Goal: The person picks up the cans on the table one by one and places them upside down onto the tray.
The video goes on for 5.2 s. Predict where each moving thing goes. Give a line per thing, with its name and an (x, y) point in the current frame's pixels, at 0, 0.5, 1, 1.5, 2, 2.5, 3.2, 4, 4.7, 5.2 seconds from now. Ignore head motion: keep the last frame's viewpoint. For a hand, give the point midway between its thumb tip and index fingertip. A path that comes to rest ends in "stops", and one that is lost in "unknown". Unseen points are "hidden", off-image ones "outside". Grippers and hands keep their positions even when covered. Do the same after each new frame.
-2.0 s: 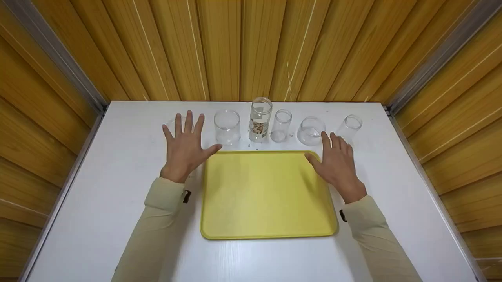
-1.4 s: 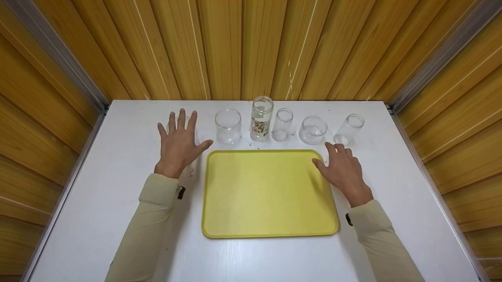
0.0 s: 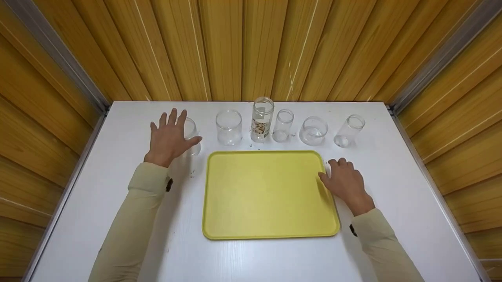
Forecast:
large clear plastic can: (188, 136) (188, 136) (188, 136) (188, 136) (188, 136) (188, 136) (188, 137) (195, 136) (199, 135) (202, 133)

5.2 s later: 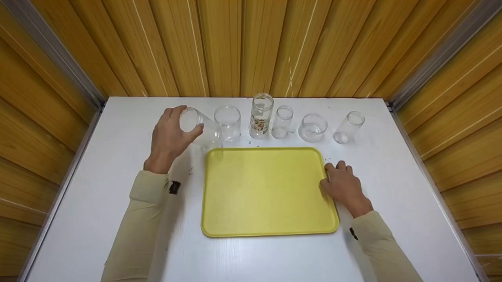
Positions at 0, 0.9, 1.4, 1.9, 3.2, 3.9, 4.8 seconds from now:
large clear plastic can: (201, 129) (210, 125) (218, 123) (227, 124) (237, 133) (238, 134) (246, 136)
left hand: (197, 118) (202, 116) (203, 114) (210, 116) (218, 128) (217, 129) (226, 130)
right hand: (331, 176) (330, 177) (330, 177) (329, 177) (329, 176) (322, 160) (298, 144)

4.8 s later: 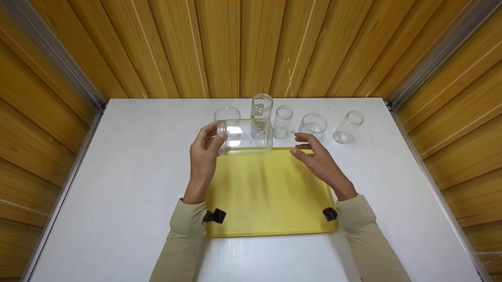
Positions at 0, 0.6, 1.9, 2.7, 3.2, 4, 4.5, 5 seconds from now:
large clear plastic can: (246, 136) (249, 137) (254, 138) (256, 140) (256, 140) (260, 139) (268, 137) (270, 137)
left hand: (226, 130) (230, 131) (234, 133) (236, 134) (236, 134) (234, 133) (224, 135) (220, 137)
right hand: (298, 144) (290, 137) (282, 133) (281, 136) (280, 136) (285, 135) (292, 134) (295, 133)

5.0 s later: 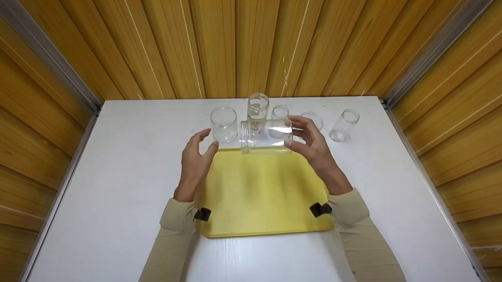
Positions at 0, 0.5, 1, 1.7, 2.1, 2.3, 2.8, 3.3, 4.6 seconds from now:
large clear plastic can: (267, 136) (269, 136) (272, 135) (282, 136) (287, 137) (287, 138) (291, 139) (293, 143) (302, 149)
left hand: (217, 138) (214, 142) (213, 149) (206, 155) (206, 159) stops
right hand: (292, 132) (293, 132) (294, 131) (297, 131) (300, 132) (300, 133) (301, 134) (302, 136) (307, 140)

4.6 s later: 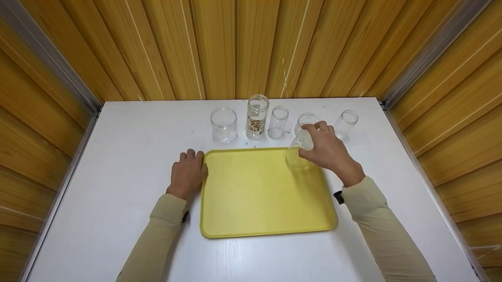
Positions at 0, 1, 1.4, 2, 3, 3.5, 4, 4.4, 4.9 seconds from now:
right hand: (306, 140) (305, 145) (305, 145) (304, 146) (307, 138) (317, 128) (327, 123) (333, 120) (339, 116)

